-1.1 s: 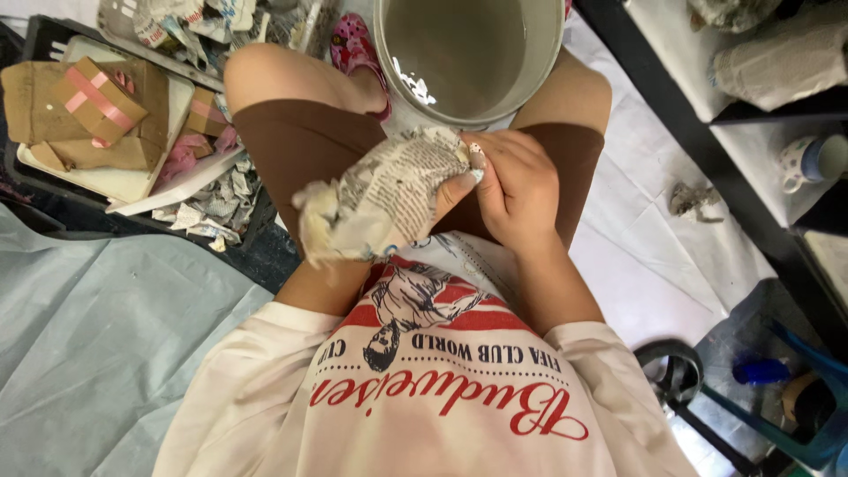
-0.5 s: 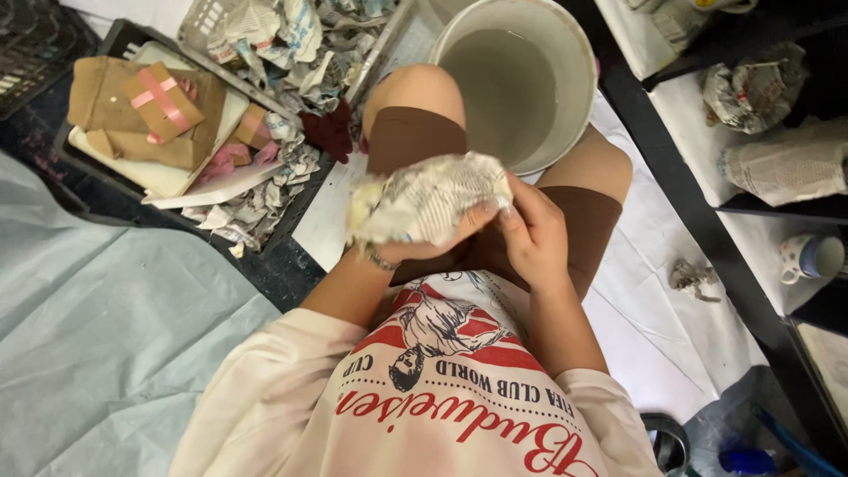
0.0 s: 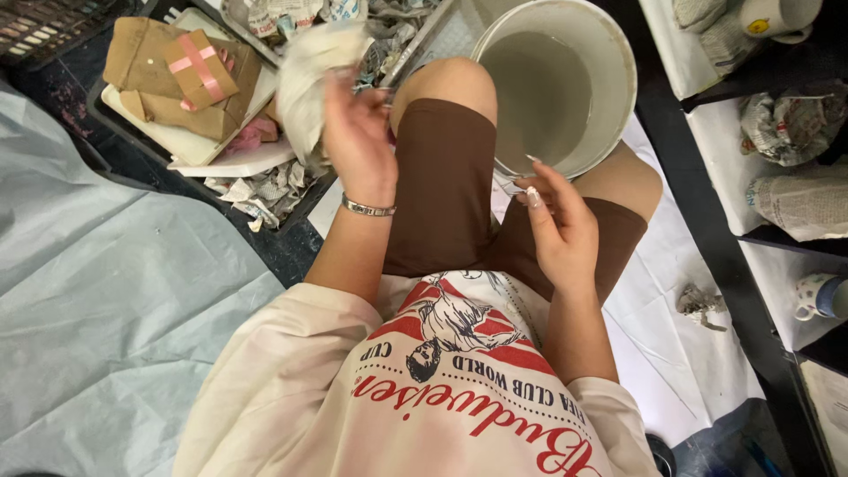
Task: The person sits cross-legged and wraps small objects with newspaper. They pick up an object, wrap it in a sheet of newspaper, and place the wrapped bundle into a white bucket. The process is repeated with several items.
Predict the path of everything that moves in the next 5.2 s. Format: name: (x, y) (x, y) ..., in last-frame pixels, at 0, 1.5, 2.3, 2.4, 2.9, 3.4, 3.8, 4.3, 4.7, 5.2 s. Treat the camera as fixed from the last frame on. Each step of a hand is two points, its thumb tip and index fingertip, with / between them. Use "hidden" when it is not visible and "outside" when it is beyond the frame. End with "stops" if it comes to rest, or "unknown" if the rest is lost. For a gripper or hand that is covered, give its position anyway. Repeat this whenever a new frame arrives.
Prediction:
crumpled newspaper wrapping: (315, 86) (571, 166) (564, 171) (542, 174) (540, 166) (542, 160) (558, 153) (575, 154) (567, 147) (600, 156)
left hand: (327, 82)/(360, 70) (505, 210)/(518, 209) (489, 168)/(517, 151) (479, 142)/(507, 125) (456, 119)/(483, 103) (471, 118)/(498, 106) (507, 180)/(531, 176) (524, 177)/(525, 188) (528, 181)/(528, 177) (545, 177)/(521, 153)
right hand: (531, 197)/(538, 164) (598, 228)/(583, 167) (598, 217)/(587, 162) (603, 220)/(584, 166) (635, 213)/(611, 176) (581, 213)/(569, 167) (612, 182)/(587, 147) (583, 208)/(565, 165) (574, 191)/(581, 163) (564, 189)/(583, 167)

